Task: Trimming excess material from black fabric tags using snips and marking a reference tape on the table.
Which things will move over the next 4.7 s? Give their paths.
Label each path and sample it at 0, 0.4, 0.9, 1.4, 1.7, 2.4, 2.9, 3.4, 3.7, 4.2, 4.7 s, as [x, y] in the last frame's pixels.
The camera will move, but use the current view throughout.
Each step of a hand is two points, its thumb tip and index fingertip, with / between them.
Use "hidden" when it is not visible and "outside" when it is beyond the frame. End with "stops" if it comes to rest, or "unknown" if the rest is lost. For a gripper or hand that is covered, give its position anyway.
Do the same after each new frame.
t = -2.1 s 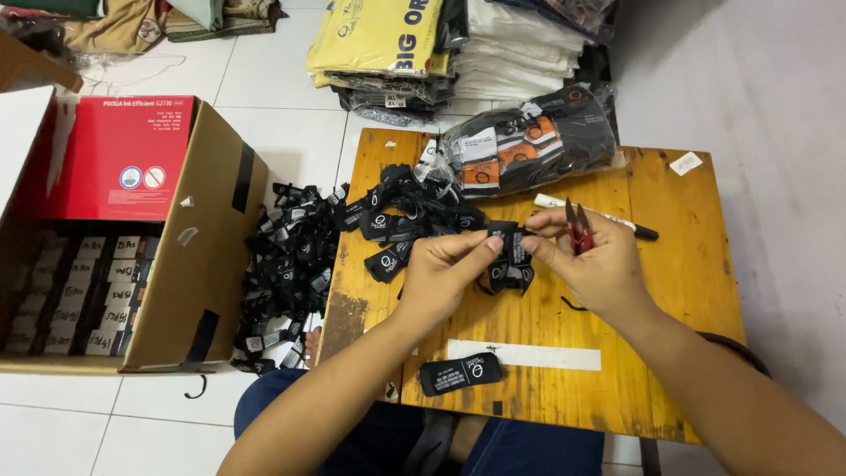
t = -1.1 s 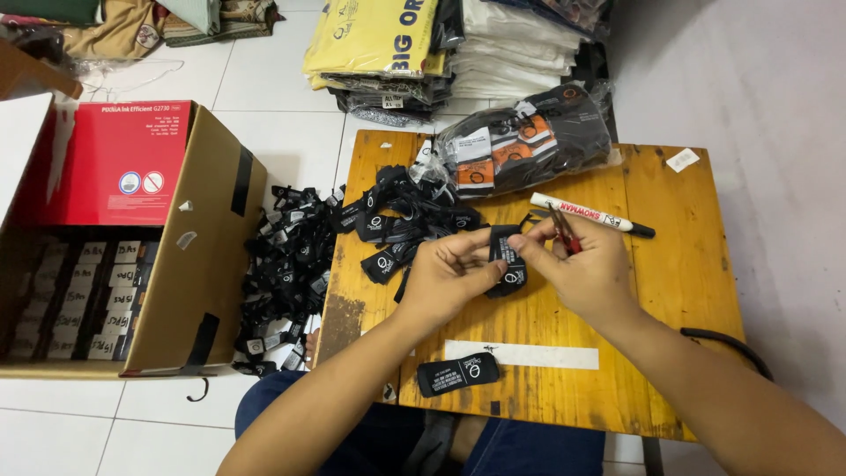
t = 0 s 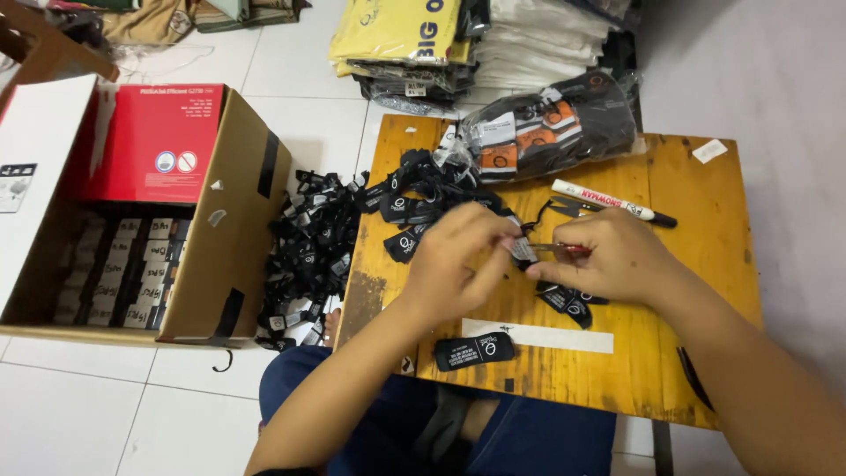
red-handled thread snips: [563, 249] [564, 236] [578, 217] [605, 208] [617, 199] [606, 190] [613, 180] [609, 175] [557, 190] stops
black fabric tag with white print: [521, 249] [531, 233] [539, 220] [553, 212] [539, 208] [533, 197] [531, 193] [518, 178] [518, 177] [523, 188] [522, 188]
wide black fabric tag with white logo: [473, 350] [495, 319] [491, 307] [475, 333] stops
left hand: [513, 242]/[524, 233] [488, 323]/[483, 309] [491, 294]/[480, 290] [542, 228]/[540, 218] [544, 215]/[550, 212] [540, 206]/[546, 202] [541, 194]/[549, 196] [535, 176]/[539, 181] [541, 168]/[546, 172] [547, 178]/[554, 176] [546, 178]/[553, 177]
right hand: [531, 273]/[575, 267] [530, 251]/[579, 252] [539, 222]/[562, 234] [544, 227]/[556, 209] [562, 202]/[568, 193] [544, 203]/[545, 180] [561, 179]/[562, 167] [619, 160]/[578, 188] [579, 181]/[548, 227] [577, 180]/[556, 227] [574, 184]/[564, 233]

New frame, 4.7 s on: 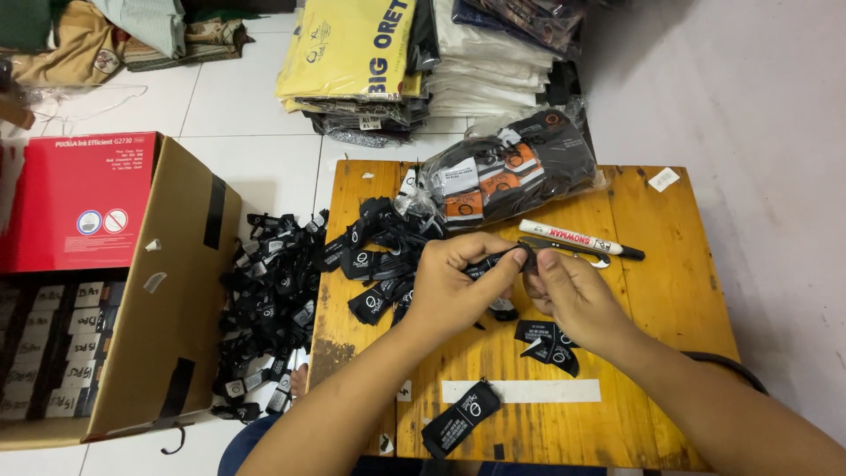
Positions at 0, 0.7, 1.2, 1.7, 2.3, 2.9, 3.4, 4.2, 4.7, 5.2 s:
left hand: [522, 251]/[529, 250] [527, 258]/[533, 260] [522, 244]/[522, 251] [519, 249]/[524, 249] [517, 251]/[521, 249] [515, 250]/[521, 259] [522, 251]/[527, 267] [520, 257]/[525, 275] [519, 256]/[527, 272] [524, 257]/[531, 265]

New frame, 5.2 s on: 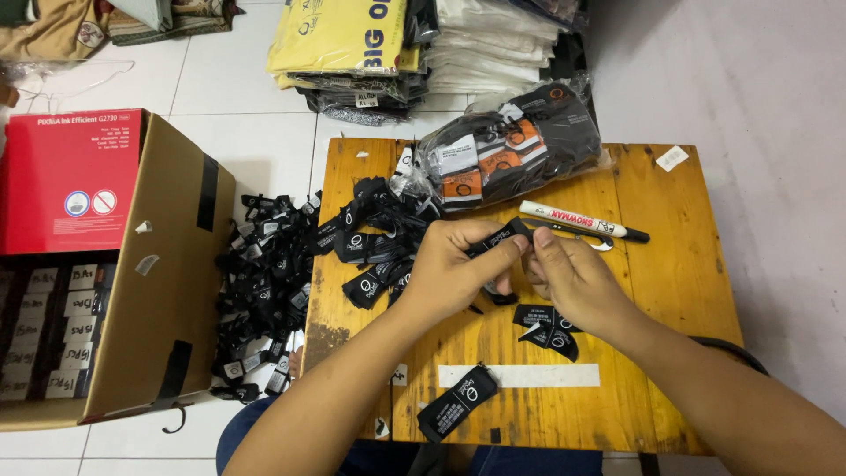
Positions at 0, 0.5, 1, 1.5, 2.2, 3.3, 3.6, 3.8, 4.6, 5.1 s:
red-handled thread snips: [533, 238] [533, 237] [535, 238] [534, 237] [537, 235] [536, 235] [536, 235] [535, 235] [598, 229] [568, 234]
black fabric tag with white print: [497, 238] [497, 239] [500, 240] [501, 241] [503, 240] [504, 241] [503, 242] [503, 242] [520, 240] [509, 227]
left hand: [525, 240]/[532, 249] [524, 241]/[532, 246] [526, 243]/[535, 253] [529, 244]/[537, 252] [529, 244]/[539, 254] [533, 247]/[542, 256] [533, 247]/[541, 259] [533, 247]/[541, 259] [534, 249]/[546, 266] [511, 206]/[508, 193]
right hand: [546, 227]/[543, 286] [544, 226]/[545, 286] [546, 228]/[537, 286] [548, 228]/[526, 282] [554, 228]/[528, 275] [552, 230]/[523, 277] [548, 225]/[520, 279] [552, 229]/[526, 280] [538, 236]/[542, 220] [534, 259]/[539, 244]

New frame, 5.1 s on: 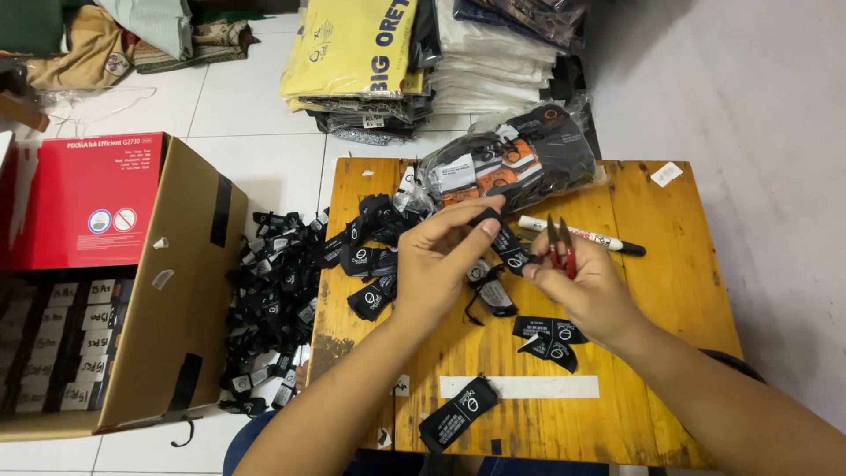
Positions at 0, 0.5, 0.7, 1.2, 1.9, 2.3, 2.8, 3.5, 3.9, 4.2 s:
red-handled thread snips: [560, 247] [574, 248] [586, 242] [603, 228] [597, 226] [592, 232] [586, 231] [580, 232] stops
black fabric tag with white print: [504, 241] [515, 268] [516, 266] [506, 249] [511, 250] [504, 261] stops
left hand: [503, 220]/[500, 208] [530, 288]/[511, 196] [527, 273]/[524, 211] [516, 252]/[524, 253] [521, 251]/[528, 250] [523, 261]/[528, 266] [514, 253]/[518, 259] [511, 247]/[518, 250] [514, 256]/[517, 262] [516, 259]/[520, 267]
right hand: [529, 271]/[533, 256] [526, 263]/[520, 248] [528, 257]/[528, 246] [546, 237]/[544, 235] [556, 234]/[541, 228] [538, 247]/[537, 235] [531, 246]/[532, 236] [538, 252]/[533, 242] [545, 248]/[537, 233] [535, 254]/[528, 241]

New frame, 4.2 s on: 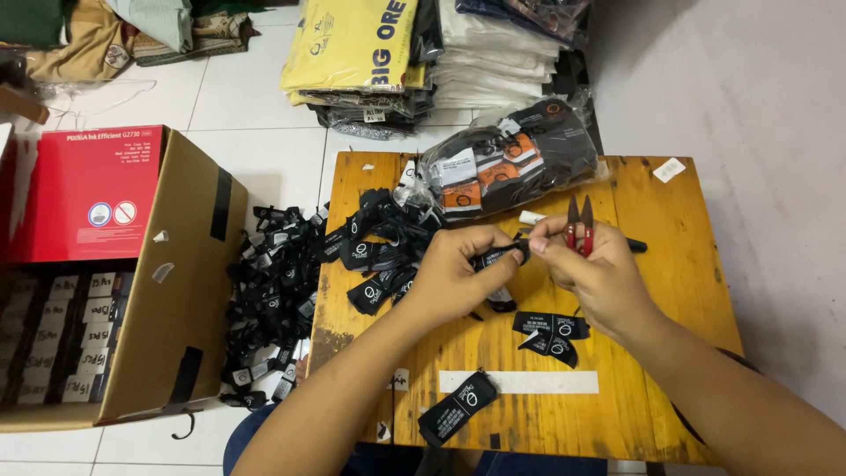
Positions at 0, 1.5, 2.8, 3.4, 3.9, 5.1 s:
red-handled thread snips: [579, 226] [532, 239] [526, 242] stops
black fabric tag with white print: [500, 254] [482, 236] [486, 240] stops
left hand: [517, 254]/[521, 262] [514, 228]/[512, 233] [515, 239]/[519, 244] [524, 239]/[524, 245] [522, 241]/[523, 246] [519, 242]/[521, 253]
right hand: [536, 248]/[529, 236] [543, 227]/[526, 274] [536, 230]/[533, 281] [538, 232]/[528, 284] [537, 229]/[531, 283] [538, 230]/[539, 283]

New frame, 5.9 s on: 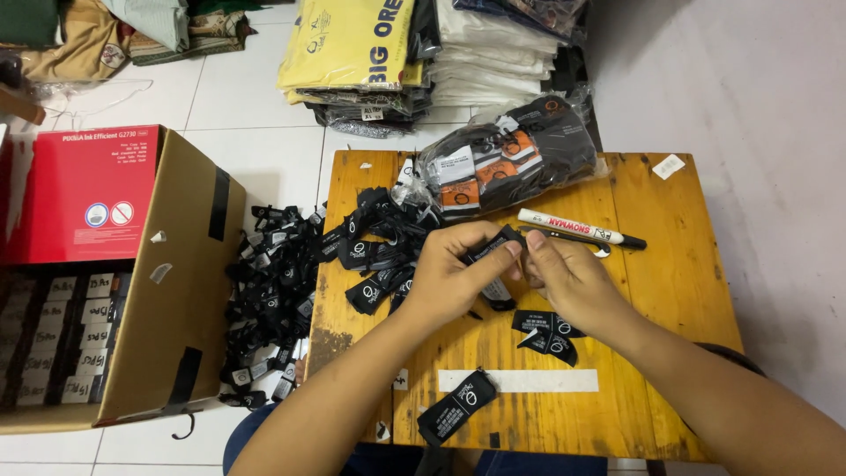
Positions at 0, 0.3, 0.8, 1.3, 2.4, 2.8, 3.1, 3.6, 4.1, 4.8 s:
red-handled thread snips: [526, 242] [527, 242] [529, 242] [528, 241] [528, 241] [527, 241] [535, 235] [582, 232] [580, 275] [532, 365]
black fabric tag with white print: [490, 246] [491, 244] [492, 245] [495, 249] [499, 253] [500, 253] [501, 250] [524, 236] [546, 306] hidden
left hand: [525, 243]/[528, 254] [521, 241]/[527, 250] [525, 243]/[529, 253] [527, 248]/[532, 261] [529, 257]/[533, 270] [528, 257]/[531, 271] [529, 251]/[531, 265] [508, 235]/[520, 217] [495, 233]/[518, 214] [491, 289]/[494, 272]
right hand: [534, 226]/[536, 281] [536, 228]/[535, 280] [535, 226]/[536, 282] [534, 225]/[542, 284] [532, 226]/[536, 284] [530, 225]/[532, 283] [550, 214]/[530, 271] [522, 260]/[568, 252] [551, 314]/[579, 297] [493, 401]/[533, 366]

